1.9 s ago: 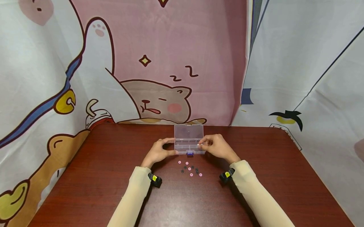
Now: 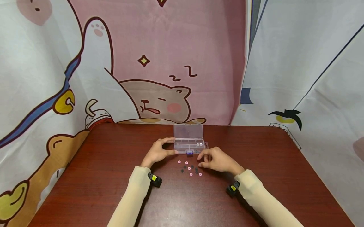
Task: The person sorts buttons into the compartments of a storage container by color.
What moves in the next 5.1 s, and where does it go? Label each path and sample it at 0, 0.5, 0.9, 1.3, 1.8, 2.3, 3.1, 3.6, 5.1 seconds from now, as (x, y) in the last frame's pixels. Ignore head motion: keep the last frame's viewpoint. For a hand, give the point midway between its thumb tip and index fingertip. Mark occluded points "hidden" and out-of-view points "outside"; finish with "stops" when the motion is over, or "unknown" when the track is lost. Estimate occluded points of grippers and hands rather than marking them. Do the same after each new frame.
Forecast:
pink button: (200, 174) (200, 174) (200, 174) (200, 174) (200, 175) (200, 174) (199, 170) (196, 165) (188, 148)
right hand: (203, 164) (203, 170) (204, 175) (205, 176) (205, 176) (205, 176) (204, 172) (201, 166) (192, 149)

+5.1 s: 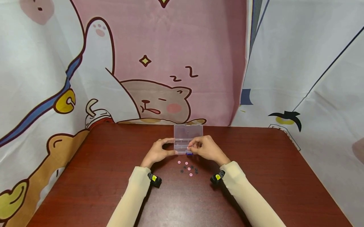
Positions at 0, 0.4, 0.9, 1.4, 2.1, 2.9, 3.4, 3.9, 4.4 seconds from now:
right hand: (192, 149) (192, 147) (192, 146) (193, 147) (196, 156) (201, 168) (201, 170) stops

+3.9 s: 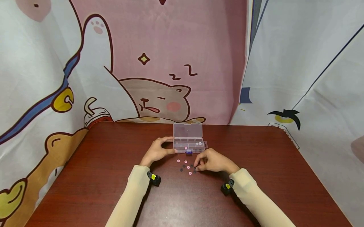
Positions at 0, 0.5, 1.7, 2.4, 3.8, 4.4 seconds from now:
black button: (195, 168) (195, 168) (195, 164) (195, 155) (200, 144) (200, 146)
right hand: (200, 169) (201, 169) (200, 165) (200, 156) (205, 145) (205, 146)

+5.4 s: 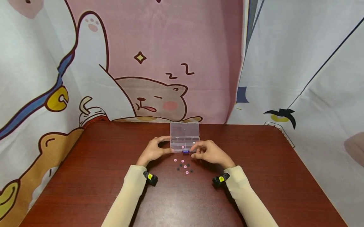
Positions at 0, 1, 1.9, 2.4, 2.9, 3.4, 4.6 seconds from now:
black button: (188, 165) (188, 165) (188, 165) (188, 164) (188, 160) (190, 155) (196, 143)
right hand: (195, 155) (193, 165) (193, 166) (194, 165) (193, 162) (194, 156) (202, 144)

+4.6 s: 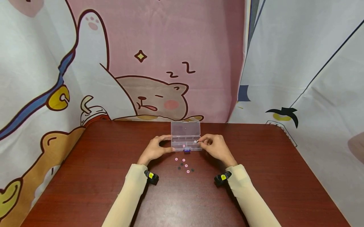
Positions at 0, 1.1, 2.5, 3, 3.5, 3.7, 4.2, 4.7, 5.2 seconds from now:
black button: (193, 170) (193, 170) (193, 170) (193, 170) (193, 170) (193, 170) (192, 170) (192, 170) (192, 163)
right hand: (203, 143) (202, 144) (196, 155) (196, 161) (195, 170) (196, 171) (196, 172) (197, 172) (197, 164)

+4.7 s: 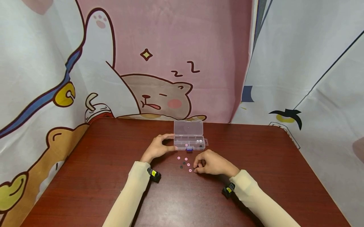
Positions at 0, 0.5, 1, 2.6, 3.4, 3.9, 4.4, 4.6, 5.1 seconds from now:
black button: (195, 169) (195, 162) (195, 152) (197, 145) stops
right hand: (199, 171) (200, 164) (200, 154) (202, 142) (201, 142) (202, 144) (202, 151) (200, 154) (196, 164)

